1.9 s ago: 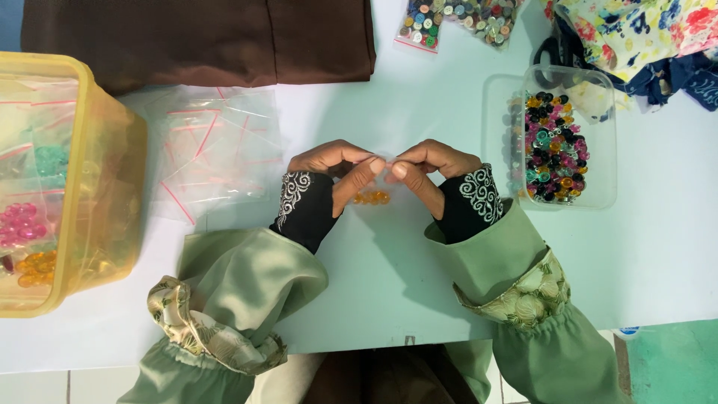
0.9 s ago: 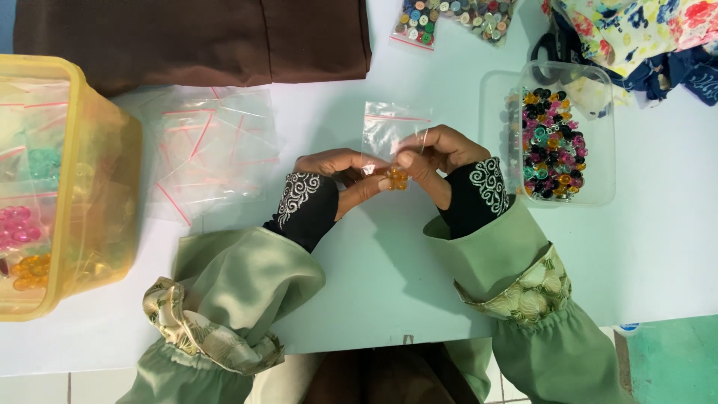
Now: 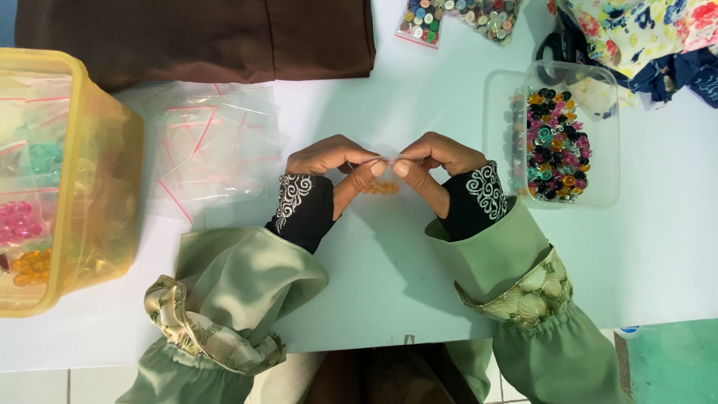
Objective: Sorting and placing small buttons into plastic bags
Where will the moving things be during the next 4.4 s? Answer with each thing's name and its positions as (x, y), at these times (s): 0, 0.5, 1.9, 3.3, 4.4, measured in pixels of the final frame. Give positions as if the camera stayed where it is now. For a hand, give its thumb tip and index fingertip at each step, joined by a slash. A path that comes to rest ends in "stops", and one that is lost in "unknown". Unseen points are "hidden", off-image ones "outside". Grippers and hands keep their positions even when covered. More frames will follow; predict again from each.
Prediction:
small zip bag of orange buttons: (383, 177) (373, 172) (6, 269) hidden hidden
left hand: (370, 165)/(373, 156) (372, 154)/(372, 146) outside (533, 134)/(539, 130) (523, 120)/(535, 121)
right hand: (396, 163)/(395, 166) (396, 168)/(397, 160) (101, 287)/(68, 253) (538, 114)/(530, 106) (555, 116)/(562, 126)

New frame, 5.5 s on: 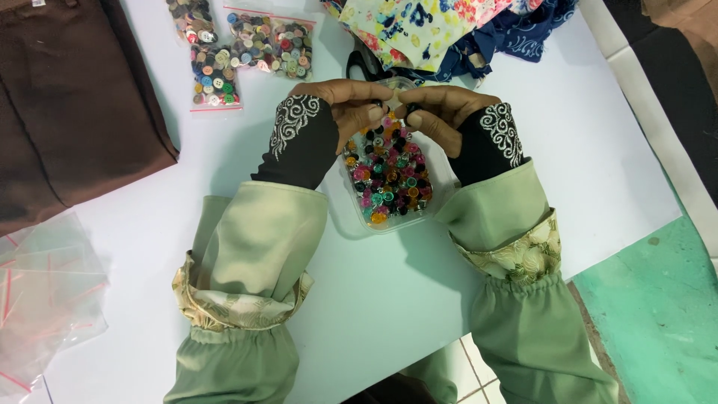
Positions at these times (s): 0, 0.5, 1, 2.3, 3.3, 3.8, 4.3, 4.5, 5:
black buttons: (384, 108) (373, 115) hidden hidden hidden (217, 234) stops
black buttons: (412, 108) (414, 105) hidden (410, 118) (406, 118) (259, 244) (256, 238) (240, 254) (241, 252)
left hand: (358, 133)/(384, 97) (343, 99)/(350, 101) (370, 113)/(345, 80) (348, 108)/(355, 120) (354, 109)/(358, 129) (218, 229)/(216, 220) (218, 236)/(219, 215) (210, 243)/(208, 220) (387, 254)/(384, 235)
right hand: (401, 110)/(400, 92) (409, 108)/(407, 93) (447, 120)/(458, 132) (394, 113)/(404, 111) (395, 115)/(403, 109) (258, 246)/(252, 237) (260, 240)/(240, 233) (259, 256)/(237, 249) (388, 212)/(391, 208)

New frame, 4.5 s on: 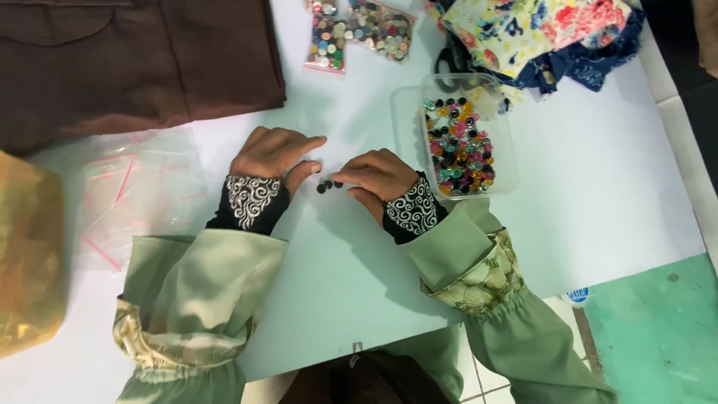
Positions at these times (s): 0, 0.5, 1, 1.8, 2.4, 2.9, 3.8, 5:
black buttons: hidden hidden hidden hidden hidden (439, 101) (458, 107) hidden
black button: hidden hidden hidden hidden hidden hidden (477, 109) (354, 149)
left hand: (317, 163)/(324, 141) (464, 202)/(461, 189) (459, 195)/(460, 191) (409, 71)/(417, 65) (427, 90)/(409, 50) (448, 92)/(454, 98) (464, 100)/(474, 95) (368, 159)/(375, 145)
right hand: (351, 185)/(337, 173) (450, 184)/(451, 184) (448, 120)/(440, 109) (453, 136)/(454, 125) (452, 131)/(455, 118) (456, 126)/(463, 119) (485, 110)/(477, 103) (463, 155)/(443, 150)

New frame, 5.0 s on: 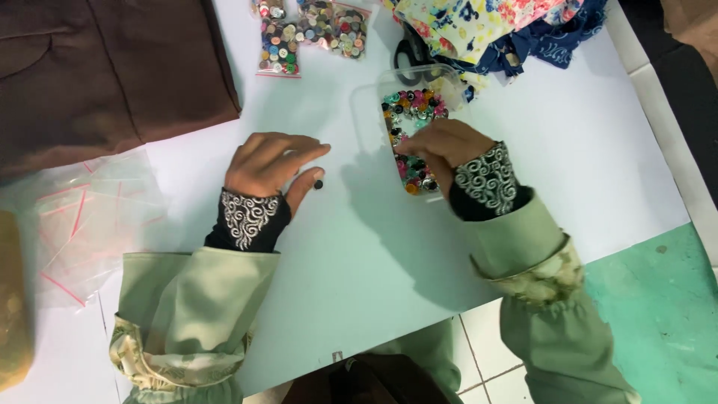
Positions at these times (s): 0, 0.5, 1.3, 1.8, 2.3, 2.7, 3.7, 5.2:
left hand: (322, 166)/(327, 151) (422, 190)/(414, 189) (392, 118)/(384, 91) (394, 109)/(386, 81) (408, 126)/(402, 95) (398, 118)/(400, 88) (384, 115)/(398, 122) (264, 169)/(262, 162)
right hand: (424, 151)/(403, 148) (425, 145)/(422, 141) (419, 140)/(429, 130) (422, 124)/(439, 130) (411, 149)/(427, 142) (420, 147)/(421, 137) (418, 169)/(413, 158) (328, 202)/(322, 191)

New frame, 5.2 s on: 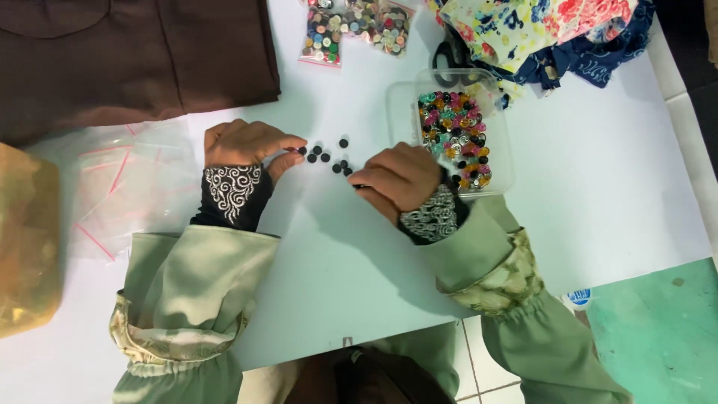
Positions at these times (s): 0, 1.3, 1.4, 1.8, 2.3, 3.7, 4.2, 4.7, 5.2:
black buttons: (357, 185) (341, 171) stops
pink button: hidden (287, 181) (285, 179) (356, 177) (451, 174) hidden hidden hidden hidden
left hand: (301, 150)/(300, 143) (296, 180)/(292, 175) (295, 178)/(293, 174) (362, 167)/(365, 155) (458, 187)/(450, 184) (442, 179)/(442, 174) (307, 208)/(269, 134) (320, 198)/(294, 127) (319, 199)/(295, 130)
right hand: (359, 188)/(354, 177) (340, 159)/(328, 151) (331, 168)/(320, 156) (354, 171)/(358, 151) (473, 145)/(478, 140) (457, 163)/(457, 151) (315, 176)/(302, 173) (352, 150)/(346, 142) (341, 173)/(336, 158)

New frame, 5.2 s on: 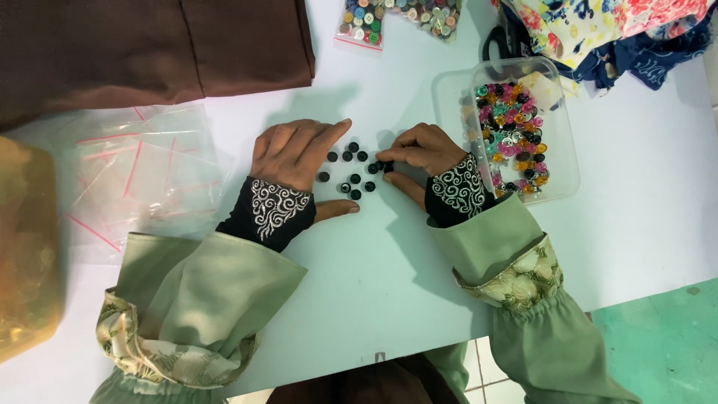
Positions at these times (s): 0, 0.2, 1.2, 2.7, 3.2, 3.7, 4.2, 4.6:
black buttons: (355, 151) (355, 151) (351, 155) (369, 160) (371, 157) (378, 153) stops
black buttons: (380, 167) (380, 166) hidden hidden hidden (396, 157) stops
left hand: (364, 200)/(347, 123) (365, 201)/(348, 123) (361, 201)/(342, 124) (362, 199)/(333, 121) (363, 205)/(337, 123) (334, 214)/(328, 127) (363, 190)/(355, 128) (404, 201)/(401, 151)
right hand: (385, 170)/(380, 153) (389, 167)/(383, 152) (355, 160)/(345, 144) (355, 186)/(343, 180) (357, 176)/(348, 172) (335, 190)/(322, 178) (346, 211)/(340, 203) (399, 151)/(391, 140)

